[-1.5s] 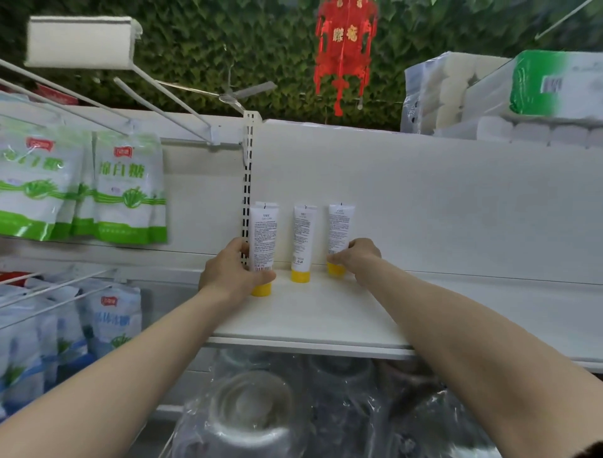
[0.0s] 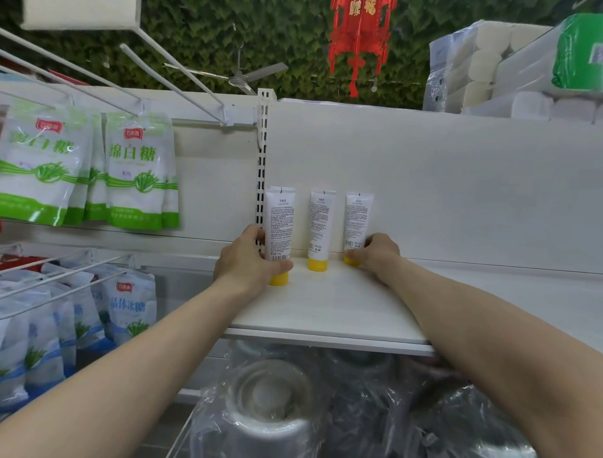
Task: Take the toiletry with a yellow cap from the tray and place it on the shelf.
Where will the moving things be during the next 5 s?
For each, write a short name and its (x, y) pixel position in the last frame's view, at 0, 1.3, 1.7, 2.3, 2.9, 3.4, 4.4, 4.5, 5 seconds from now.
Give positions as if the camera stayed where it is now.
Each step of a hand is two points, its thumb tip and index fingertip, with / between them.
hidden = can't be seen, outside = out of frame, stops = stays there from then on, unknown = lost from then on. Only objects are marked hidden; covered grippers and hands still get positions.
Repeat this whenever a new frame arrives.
left hand: (294, 261)/(272, 242) (293, 253)/(247, 223) (359, 201)/(308, 153) outside unknown
right hand: (346, 253)/(357, 252) (368, 250)/(391, 241) (490, 247)/(508, 216) unknown

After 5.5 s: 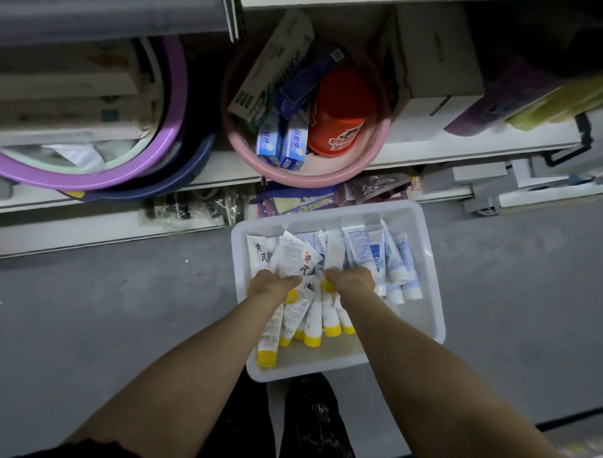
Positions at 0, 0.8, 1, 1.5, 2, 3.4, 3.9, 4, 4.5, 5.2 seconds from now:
white tube with yellow cap: (290, 267) outside outside hidden hidden hidden hidden hidden hidden hidden
white tube with yellow cap: (333, 263) (101, 303) outside hidden hidden hidden hidden hidden hidden hidden
left hand: (303, 276)/(284, 283) (20, 329)/(53, 318) outside unknown
right hand: (325, 269)/(342, 277) (90, 346)/(106, 306) outside unknown

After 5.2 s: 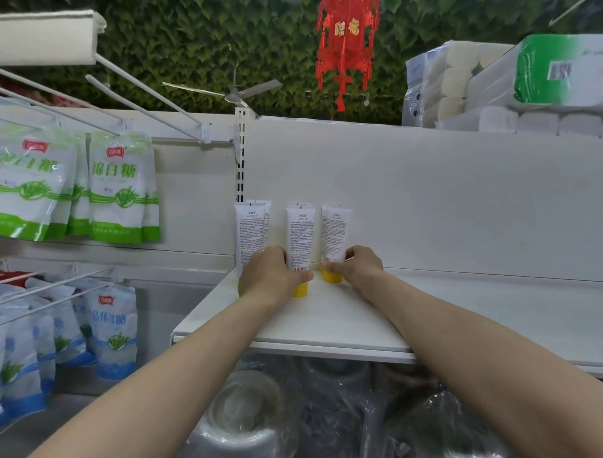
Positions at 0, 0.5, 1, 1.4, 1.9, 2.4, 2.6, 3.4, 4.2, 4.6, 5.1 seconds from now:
left hand: (313, 270)/(294, 265) (306, 268)/(278, 260) (542, 285)/(478, 247) outside unknown
right hand: (323, 264)/(340, 261) (348, 264)/(371, 250) outside outside unknown

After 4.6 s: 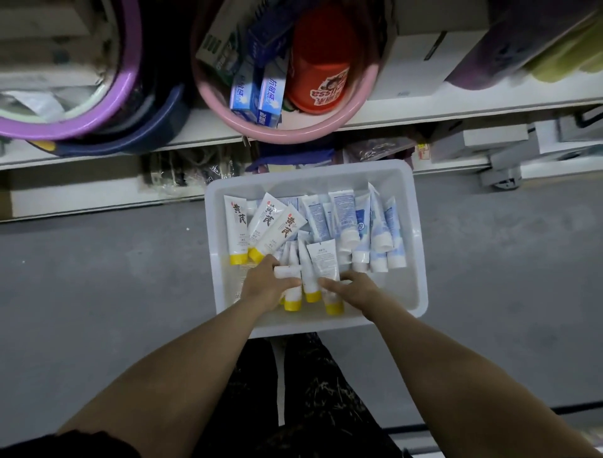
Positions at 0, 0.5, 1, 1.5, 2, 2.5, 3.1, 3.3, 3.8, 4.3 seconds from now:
white tube with yellow cap: (283, 275) (201, 283) outside hidden hidden hidden hidden hidden hidden hidden
white tube with yellow cap: (327, 276) (268, 250) outside hidden hidden hidden hidden hidden hidden hidden
left hand: (301, 280)/(281, 269) (222, 255)/(229, 254) outside unknown
right hand: (319, 279)/(331, 282) (262, 251)/(266, 254) outside unknown

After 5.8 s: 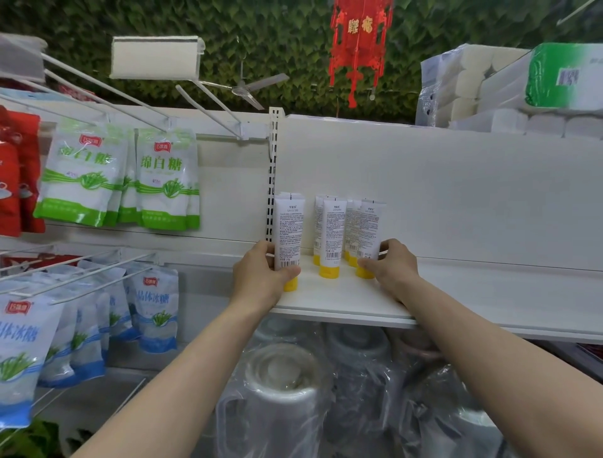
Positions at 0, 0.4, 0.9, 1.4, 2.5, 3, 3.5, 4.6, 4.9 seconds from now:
left hand: (299, 266)/(284, 252) (298, 268)/(281, 251) (357, 241)/(306, 210) outside outside outside outside outside outside
right hand: (359, 259)/(376, 250) (359, 259)/(376, 251) (489, 291)/(500, 263) outside unknown

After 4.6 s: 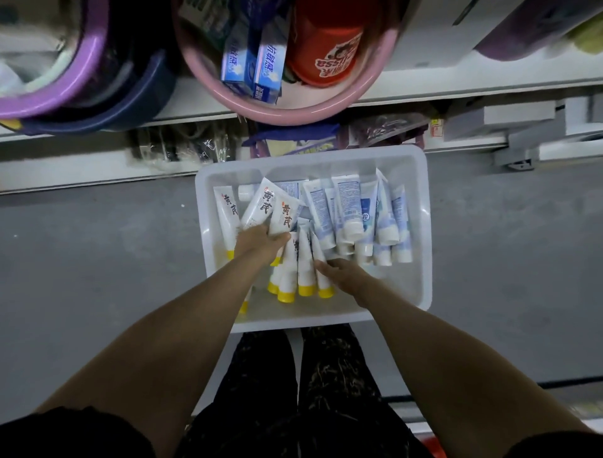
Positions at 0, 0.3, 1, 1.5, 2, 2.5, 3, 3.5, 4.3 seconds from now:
white tube with yellow cap: (281, 227) (281, 232) (209, 250) outside hidden hidden hidden hidden hidden
white tube with yellow cap: (320, 266) (321, 266) (271, 270) outside hidden hidden hidden hidden hidden
left hand: (288, 233)/(274, 236) (290, 241)/(277, 244) (238, 250)/(234, 261) outside unknown
right hand: (316, 261)/(318, 268) (316, 267)/(326, 270) (270, 258)/(274, 260) outside unknown

